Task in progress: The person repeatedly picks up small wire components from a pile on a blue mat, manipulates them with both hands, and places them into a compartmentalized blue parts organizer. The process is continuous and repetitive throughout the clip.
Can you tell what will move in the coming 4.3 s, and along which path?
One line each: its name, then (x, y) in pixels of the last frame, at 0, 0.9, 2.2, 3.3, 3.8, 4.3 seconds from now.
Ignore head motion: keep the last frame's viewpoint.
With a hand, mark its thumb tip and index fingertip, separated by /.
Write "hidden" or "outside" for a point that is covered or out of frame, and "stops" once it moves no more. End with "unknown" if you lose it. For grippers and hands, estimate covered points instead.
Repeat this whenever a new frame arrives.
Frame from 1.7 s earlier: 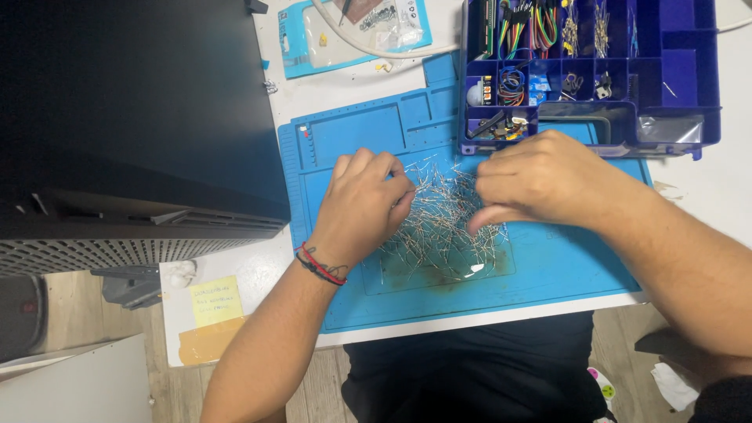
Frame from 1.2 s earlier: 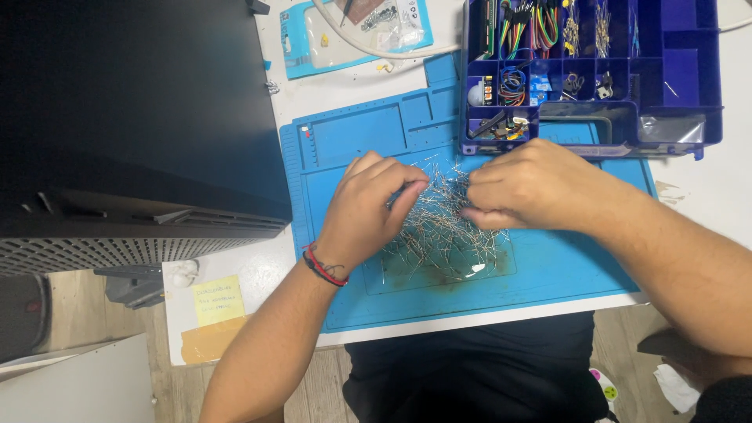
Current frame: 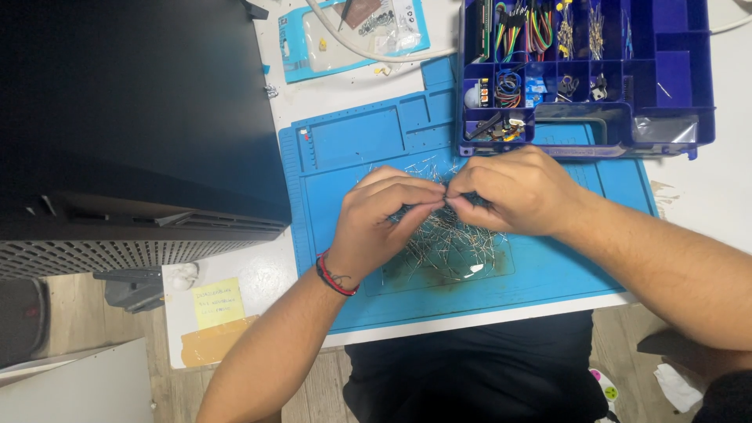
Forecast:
small resistor with wire leads: (445, 195) (445, 200) (439, 186) (443, 198) (444, 195) (532, 73)
left hand: (441, 203)/(444, 199) (441, 202)/(444, 198) (422, 187)/(422, 186) (440, 200)/(438, 196) (438, 199)/(441, 194) (416, 177)/(414, 183)
right hand: (450, 190)/(455, 194) (445, 196)/(447, 197) (457, 187)/(462, 181) (450, 190)/(447, 193) (453, 185)/(448, 192) (554, 78)/(548, 84)

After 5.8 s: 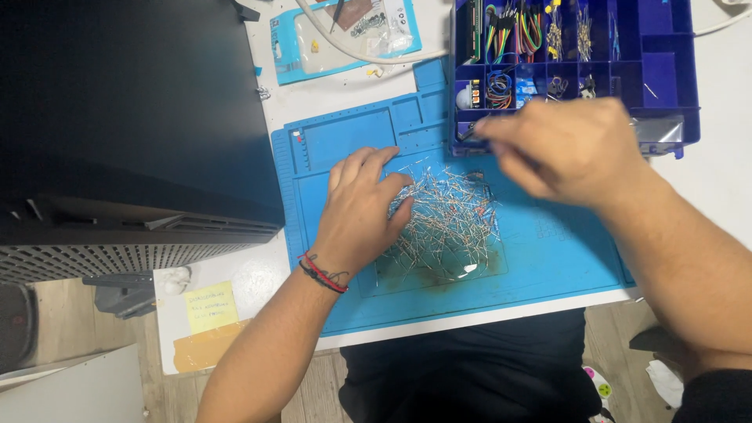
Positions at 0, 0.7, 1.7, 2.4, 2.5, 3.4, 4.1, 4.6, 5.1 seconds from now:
left hand: (407, 200)/(406, 187) (402, 193)/(398, 196) (431, 203)/(433, 197) (417, 185)/(422, 178) (419, 188)/(427, 182) (422, 191)/(428, 186) stops
right hand: (498, 137)/(480, 129) (465, 193)/(454, 187) (447, 187)/(444, 187) (450, 183)/(453, 181) (452, 182)/(453, 180) (444, 181)/(442, 178) (437, 197)/(439, 189) (433, 195)/(439, 196) (442, 184)/(444, 189)

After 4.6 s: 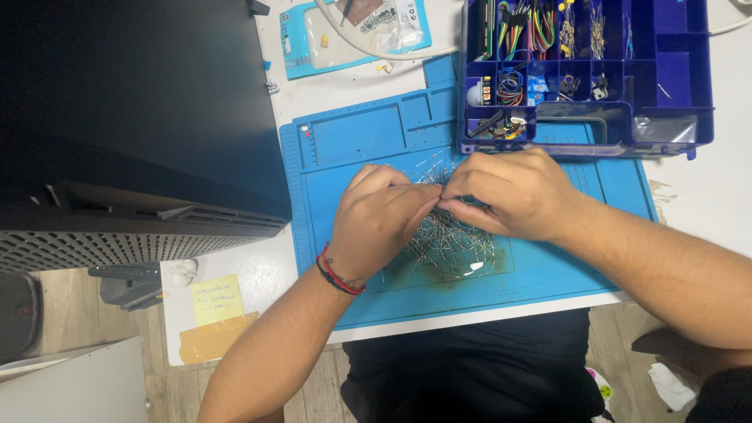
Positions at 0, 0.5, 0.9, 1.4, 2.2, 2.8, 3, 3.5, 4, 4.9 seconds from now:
small resistor with wire leads: (439, 197) (445, 190) (440, 189) (437, 180) (448, 195) (444, 197) (445, 198) (446, 198) (447, 203) (445, 196)
left hand: (434, 195)/(438, 191) (433, 190)/(435, 188) (432, 190)/(436, 189) (426, 187)/(427, 176) (443, 201)/(448, 199) (442, 199)/(443, 199) (442, 200)/(443, 203) (442, 203)/(442, 208) (445, 204)/(441, 209) (438, 200)/(444, 198)
right hand: (442, 196)/(447, 197) (451, 185)/(452, 189) (451, 183)/(452, 186) (458, 171)/(461, 173) (455, 185)/(458, 188) (453, 191)/(454, 192) (453, 191)/(452, 194) (452, 191)/(453, 194) (454, 194)/(453, 198) (450, 192)/(452, 186)

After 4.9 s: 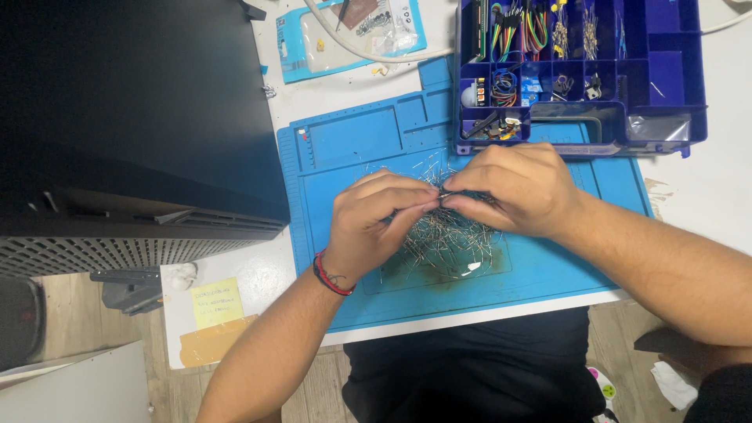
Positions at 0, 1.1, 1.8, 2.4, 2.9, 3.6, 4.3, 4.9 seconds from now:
small resistor with wire leads: (441, 197) (441, 214) (444, 204) (469, 145) (609, 16) hidden hidden hidden
left hand: (434, 201)/(439, 199) (440, 211)/(441, 216) (436, 207)/(437, 212) (424, 188)/(418, 150) (404, 173)/(408, 151) (404, 208)/(415, 191) (431, 230)/(425, 201) (423, 200)/(425, 194)
right hand: (446, 193)/(448, 187) (443, 205)/(447, 210) (451, 195)/(453, 198) (488, 146)/(499, 152) (625, 37)/(634, 39) (464, 215)/(439, 198) (441, 209)/(453, 208) (442, 193)/(444, 187)

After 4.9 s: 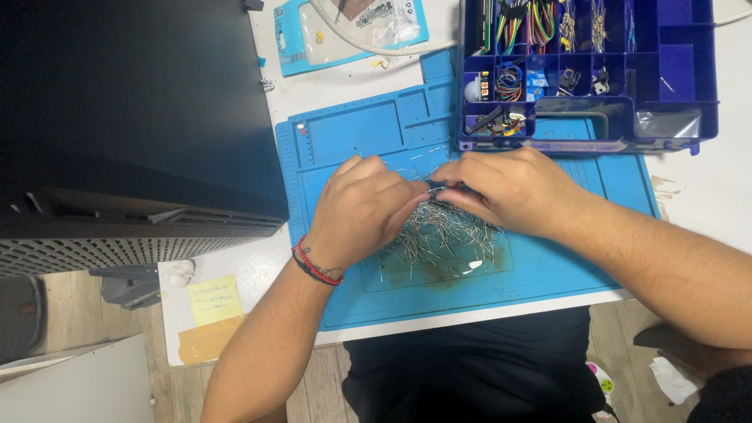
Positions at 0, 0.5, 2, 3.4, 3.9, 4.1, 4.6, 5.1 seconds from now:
small resistor with wire leads: (432, 190) (430, 174) (442, 185) (446, 190) (445, 191) (446, 192) (438, 169) (441, 178)
left hand: (424, 195)/(426, 189) (409, 176)/(414, 154) (433, 191)/(440, 187) (438, 195)/(448, 191) (438, 199)/(447, 193) (438, 197)/(448, 191) (403, 171)/(386, 121) (434, 185)/(441, 178)
right hand: (444, 188)/(446, 181) (454, 167)/(456, 168) (448, 179)/(450, 180) (449, 182)/(450, 185) (448, 186)/(448, 187) (450, 188)/(451, 189) (455, 155)/(456, 161) (449, 171)/(455, 172)

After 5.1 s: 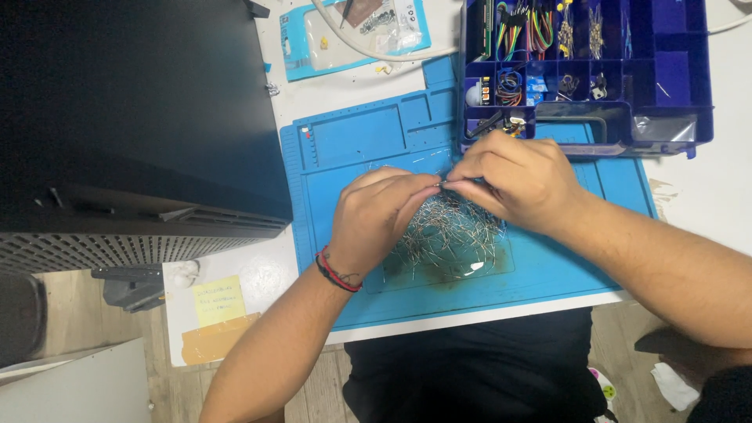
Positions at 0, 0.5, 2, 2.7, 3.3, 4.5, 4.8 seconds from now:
right hand: (450, 175)/(455, 176) (448, 179)/(447, 183) (452, 177)/(448, 177) (452, 178)/(448, 180) (448, 179)/(442, 177) (622, 12)/(617, 6) (452, 195)/(444, 149)

